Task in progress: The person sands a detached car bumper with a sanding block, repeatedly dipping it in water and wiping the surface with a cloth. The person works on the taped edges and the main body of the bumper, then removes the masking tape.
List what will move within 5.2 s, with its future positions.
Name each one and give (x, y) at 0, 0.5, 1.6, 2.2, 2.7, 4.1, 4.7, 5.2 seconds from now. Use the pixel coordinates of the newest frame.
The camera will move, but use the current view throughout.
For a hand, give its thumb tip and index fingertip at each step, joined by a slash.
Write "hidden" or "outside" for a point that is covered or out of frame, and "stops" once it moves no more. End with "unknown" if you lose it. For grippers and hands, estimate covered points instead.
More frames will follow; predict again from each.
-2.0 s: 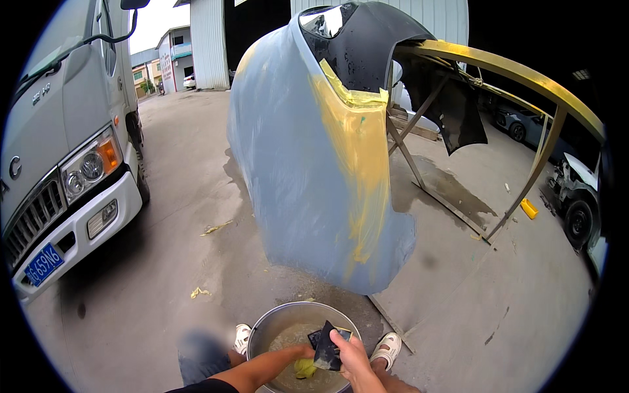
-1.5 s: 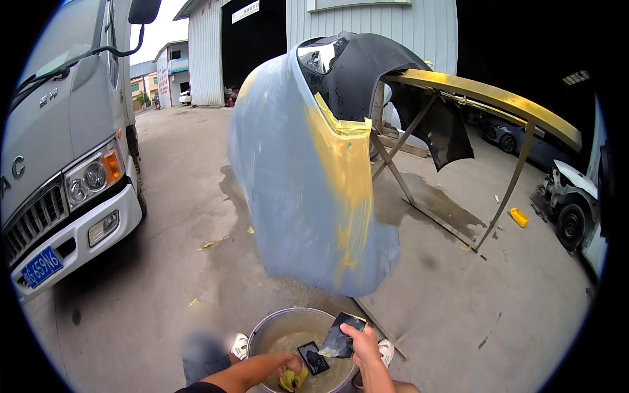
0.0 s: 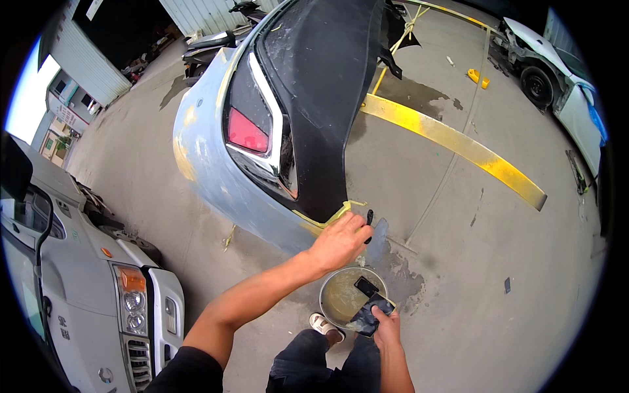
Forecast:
yellow cloth with black trim: hidden (320, 197) (319, 209) (319, 210) (319, 208) (313, 195) stops
dark sandpaper sheet: (370, 314) (347, 257) (333, 240) (343, 231) (334, 236) (311, 243) (326, 242) (316, 239)
left hand: (363, 244)/(367, 233) (323, 198)/(345, 183) (330, 200)/(333, 195) (332, 202)/(342, 203) (334, 201)/(342, 202) (319, 201)/(336, 190) (318, 202)/(336, 190) (325, 194)/(334, 189)
right hand: (372, 308)/(377, 297) (350, 247)/(352, 245) (337, 224)/(340, 235) (344, 217)/(344, 229) (338, 224)/(341, 233) (327, 230)/(322, 234) (332, 228)/(325, 235) (325, 229)/(318, 228)

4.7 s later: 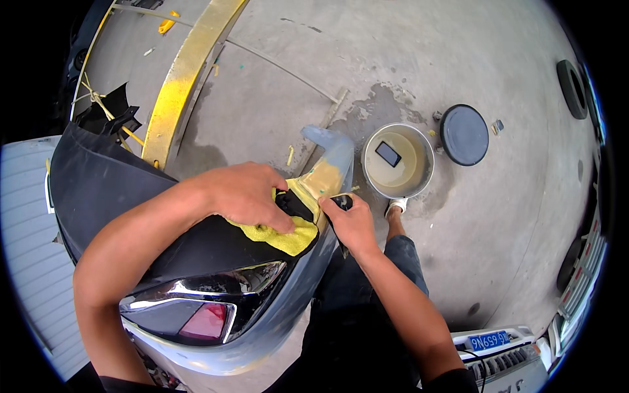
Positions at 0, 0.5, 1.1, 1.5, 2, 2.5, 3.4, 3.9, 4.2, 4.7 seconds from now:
dark sandpaper sheet: (341, 206) (338, 221) (331, 240) (350, 238) (346, 222) (351, 205) (361, 206) (358, 196) (362, 196) (354, 209)
left hand: (290, 230)/(274, 199) (278, 220)/(273, 204) stops
right hand: (323, 200)/(331, 207) (325, 211)/(323, 216) (316, 226)/(315, 234) (342, 232)/(338, 217) (328, 250)/(315, 237) (334, 241)/(316, 229) (335, 240)/(318, 225) (336, 234)/(318, 225) (339, 231)/(321, 220) (345, 213)/(340, 201)

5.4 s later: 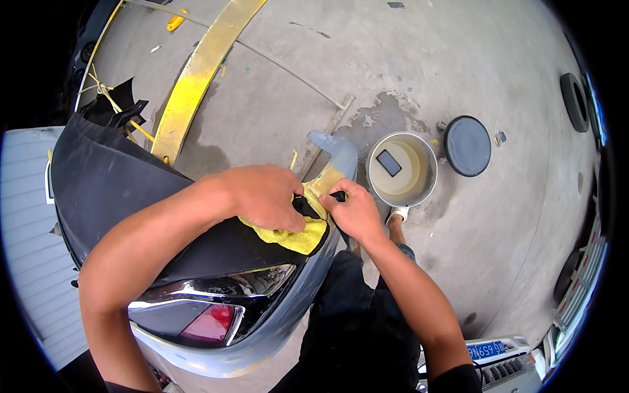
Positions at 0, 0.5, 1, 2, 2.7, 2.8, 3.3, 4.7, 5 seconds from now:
yellow cloth with black trim: (293, 234) (294, 218) (296, 225) (292, 223) (298, 227) (300, 224) (305, 222) (307, 218) (306, 217)
dark sandpaper sheet: (339, 199) (347, 208) (339, 199) (328, 185) (358, 190) (354, 192) (353, 193) (353, 178) (344, 178)
left hand: (297, 226)/(290, 198) (292, 207)/(300, 194) (303, 219)/(294, 202) (302, 221)/(296, 199) (301, 224)/(287, 211) (302, 224)/(288, 211) (302, 221)/(287, 211) (302, 216)/(291, 206) (303, 216)/(291, 207)
right hand: (325, 201)/(334, 197) (327, 207)/(339, 199) (326, 200)/(334, 194) (316, 189)/(328, 183) (343, 211)/(328, 195) (343, 221)/(327, 202) (340, 227)/(320, 206) (336, 211)/(317, 192) (336, 212)/(315, 195)

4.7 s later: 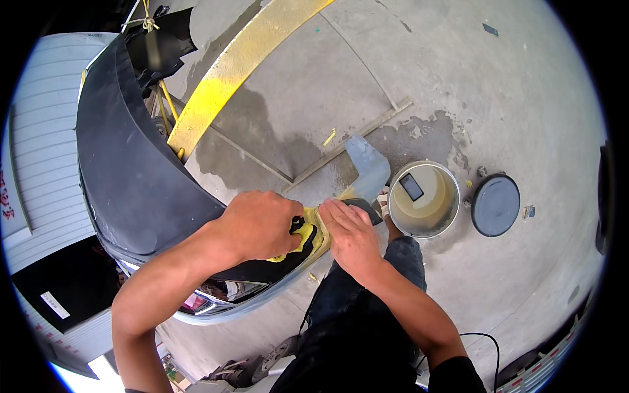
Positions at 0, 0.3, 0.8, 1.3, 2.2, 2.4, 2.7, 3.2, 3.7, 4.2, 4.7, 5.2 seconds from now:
yellow cloth with black trim: (299, 239) (298, 238) (297, 240) (297, 238) (294, 232) (295, 232) (293, 234) (291, 230) (287, 229) stops
dark sandpaper sheet: (362, 211) (353, 208) (366, 198) (360, 195) (352, 201) (351, 202) (348, 209) (350, 221) (346, 223) (334, 218) (346, 218) (344, 224)
left hand: (294, 238)/(290, 220) (295, 237)/(290, 221) (293, 240)/(287, 221) (293, 239)/(286, 220) (294, 229)/(278, 219) (294, 230)/(279, 219) (295, 229)/(279, 218) (295, 226)/(287, 206) (293, 224)/(290, 200) stops
right hand: (332, 234)/(322, 211) (332, 234)/(320, 213) (348, 221)/(335, 200) (348, 219)/(331, 199) (354, 207)/(345, 185) (356, 208)/(347, 185) (343, 227)/(332, 199) (334, 240)/(325, 215) (332, 243)/(324, 219) (340, 218)/(339, 191) (321, 235)/(329, 213) (314, 236)/(324, 213)

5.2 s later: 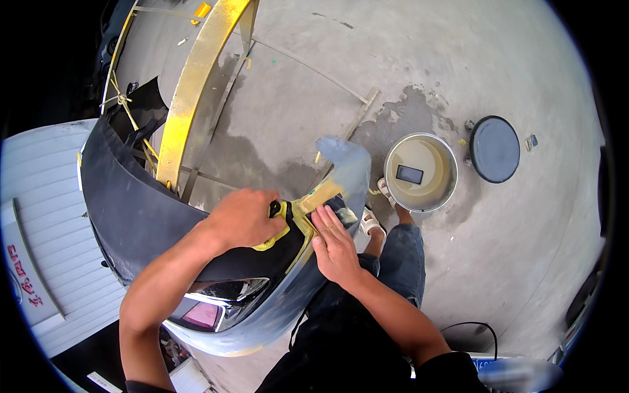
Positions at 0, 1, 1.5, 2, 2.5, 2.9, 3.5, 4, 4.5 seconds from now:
dark sandpaper sheet: (336, 213) (342, 213) (341, 220) (343, 220) (340, 217) (346, 189) (338, 215) (350, 199) (354, 185)
right hand: (311, 233)/(314, 209) (320, 234)/(324, 211) (317, 243)/(319, 220) (310, 250)/(316, 225) (321, 231)/(321, 210) (329, 199)/(330, 185) (322, 230)/(323, 207) (338, 204)/(340, 189) (354, 183)/(355, 180)

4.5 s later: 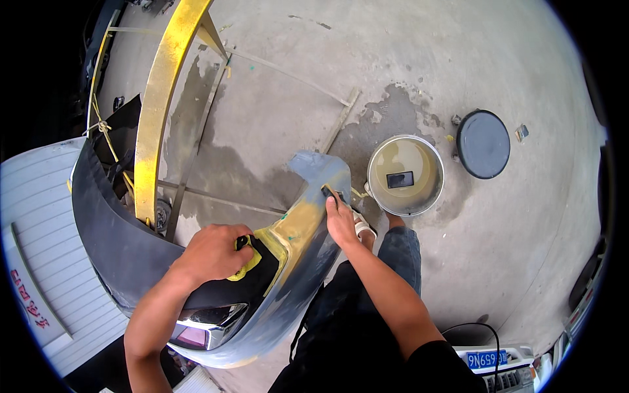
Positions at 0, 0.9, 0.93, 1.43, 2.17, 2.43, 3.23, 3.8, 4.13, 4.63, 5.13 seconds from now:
yellow cloth with black trim: (246, 260) (260, 284) (256, 286) (211, 352) (283, 357) (286, 355) (288, 351) stops
dark sandpaper sheet: (333, 198) (337, 224) (336, 225) (329, 239) (336, 250) (333, 260) (329, 249) (331, 239) (331, 240) (336, 237) (331, 245)
left hand: (248, 251)/(247, 237) (257, 287)/(253, 270) (254, 292)/(250, 275) (205, 346)/(188, 341) (269, 351)/(271, 347) (272, 348)/(275, 344) (275, 345)/(275, 341) stops
right hand: (332, 197)/(334, 192) (339, 237)/(345, 206) (335, 241)/(339, 209) (315, 236)/(320, 228) (321, 229)/(325, 224) (319, 238)/(322, 237) (306, 245)/(309, 242) (309, 233)/(316, 230) (310, 237)/(317, 235) stops

